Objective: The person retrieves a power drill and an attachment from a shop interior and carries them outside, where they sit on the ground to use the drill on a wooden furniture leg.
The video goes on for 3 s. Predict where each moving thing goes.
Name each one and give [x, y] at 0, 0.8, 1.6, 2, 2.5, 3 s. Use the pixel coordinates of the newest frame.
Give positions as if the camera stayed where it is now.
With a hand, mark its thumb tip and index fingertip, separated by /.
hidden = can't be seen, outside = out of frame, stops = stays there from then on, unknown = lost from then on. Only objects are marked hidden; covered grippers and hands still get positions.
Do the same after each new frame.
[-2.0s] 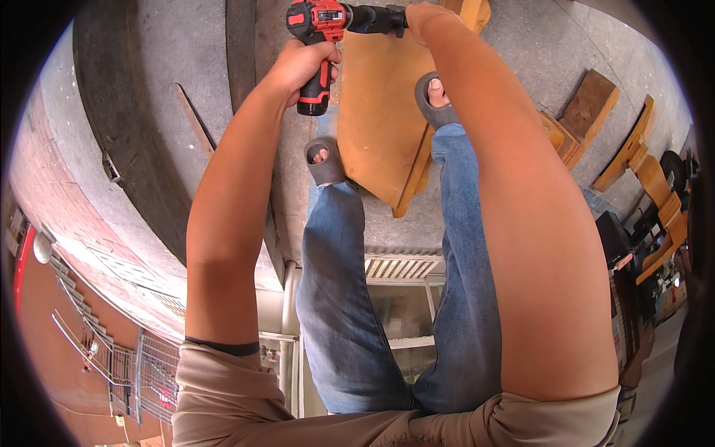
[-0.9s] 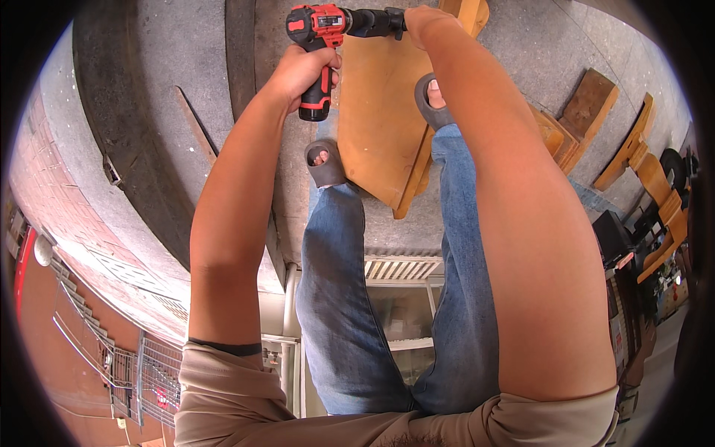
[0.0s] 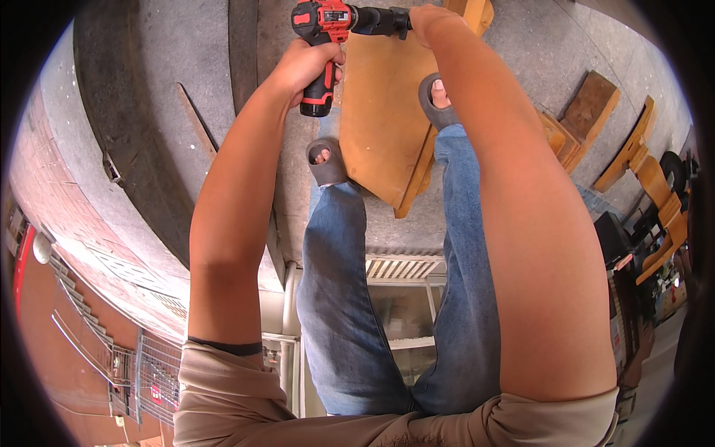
right hand: [422, 31]/[419, 25] [436, 37]/[421, 25] [424, 31]/[420, 24] [433, 34]/[422, 22] stops

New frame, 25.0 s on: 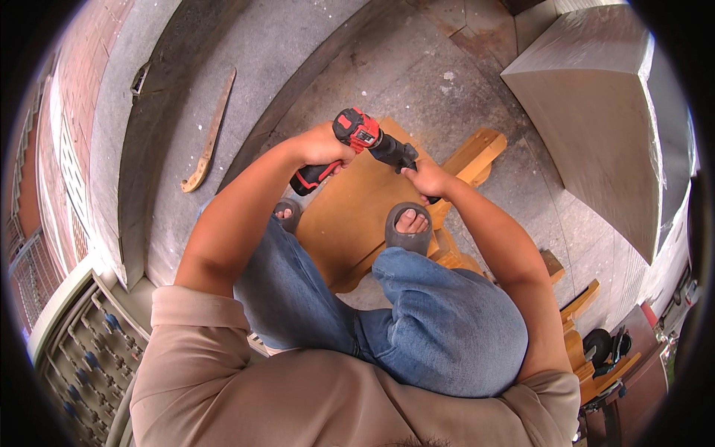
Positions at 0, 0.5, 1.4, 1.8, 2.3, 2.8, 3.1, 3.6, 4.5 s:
right hand: [403, 169]/[413, 182] [402, 169]/[412, 183] [403, 168]/[413, 184] [408, 176]/[415, 184] [418, 182]/[418, 186] stops

